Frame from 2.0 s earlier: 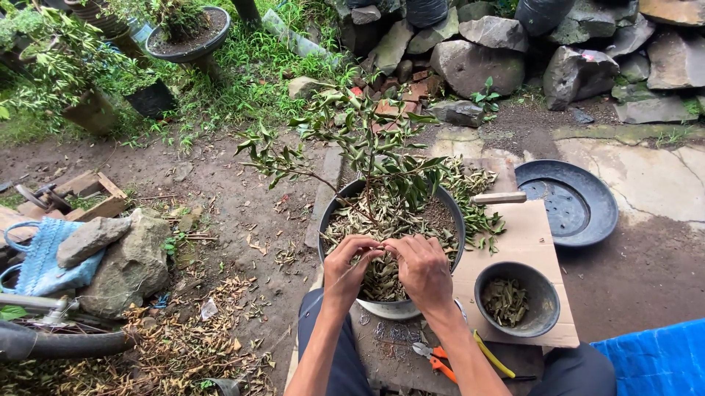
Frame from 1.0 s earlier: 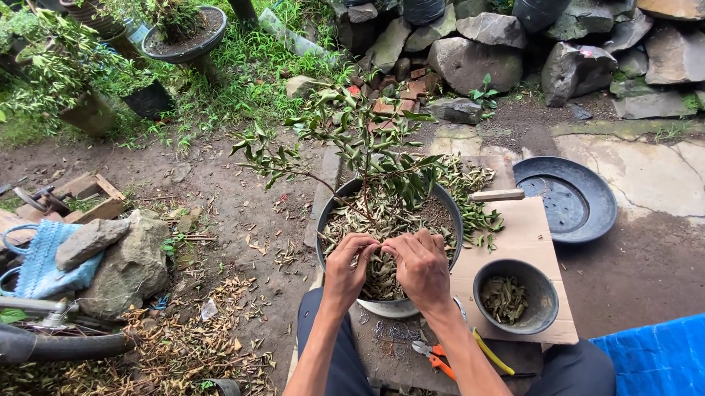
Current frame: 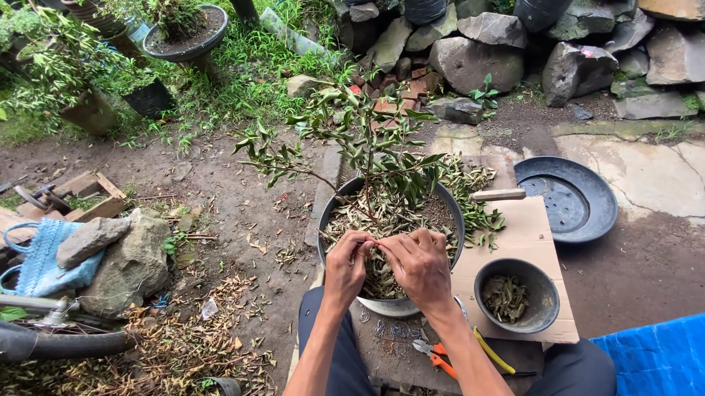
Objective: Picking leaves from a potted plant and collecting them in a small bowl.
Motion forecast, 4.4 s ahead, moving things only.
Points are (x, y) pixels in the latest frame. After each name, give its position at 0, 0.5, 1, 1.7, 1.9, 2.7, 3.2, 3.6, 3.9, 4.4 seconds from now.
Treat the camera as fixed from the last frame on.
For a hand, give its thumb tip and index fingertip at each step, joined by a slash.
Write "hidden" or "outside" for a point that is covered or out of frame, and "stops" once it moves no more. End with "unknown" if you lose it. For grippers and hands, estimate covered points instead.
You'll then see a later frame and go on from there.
left hand: (369, 239)/(374, 243) (367, 238)/(372, 242) (375, 242)/(373, 241) (376, 242)/(376, 239) (374, 241)/(378, 238) (373, 244)/(378, 246) (377, 249)/(382, 249) (373, 245)/(379, 249) (382, 253)/(382, 251) (380, 252)/(375, 252)

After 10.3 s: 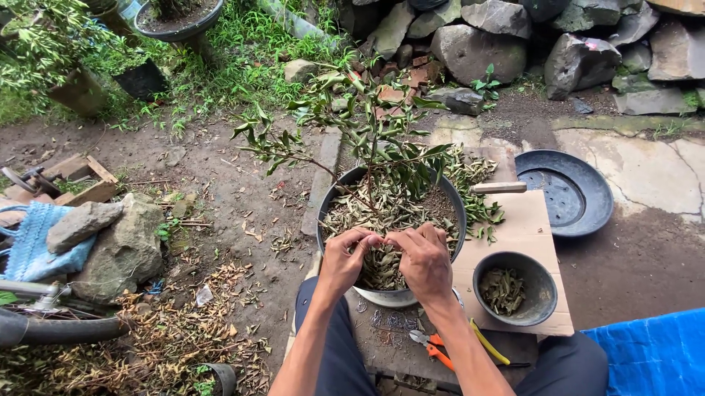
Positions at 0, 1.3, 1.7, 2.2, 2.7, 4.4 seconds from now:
left hand: (377, 235)/(382, 243) (378, 236)/(376, 235) (375, 233)/(375, 232) (362, 228)/(366, 226) (370, 230)/(372, 232) unknown
right hand: (396, 240)/(390, 242) (386, 237)/(386, 239) (384, 235)/(385, 236) (381, 235)/(384, 236) (387, 237)/(386, 237) (390, 239)/(387, 236)

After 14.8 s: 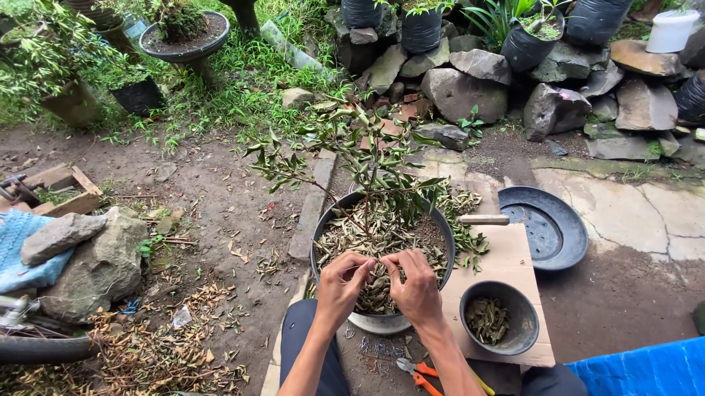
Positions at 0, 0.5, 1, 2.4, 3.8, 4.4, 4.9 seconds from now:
thin metal wire: (378, 260) (377, 261) (378, 260) (357, 254) (375, 262) (377, 267) (373, 274)
left hand: (374, 265)/(375, 265) (372, 264)/(374, 271) (371, 261)/(377, 266) (340, 256)/(353, 259) (374, 268)/(375, 265) (376, 270)/(376, 266) (369, 270)/(372, 273)
right hand: (387, 264)/(388, 260) (386, 266)/(382, 258) (387, 266)/(381, 259) (392, 266)/(367, 252) (385, 263)/(377, 266) (384, 265)/(380, 274) (379, 274)/(374, 279)

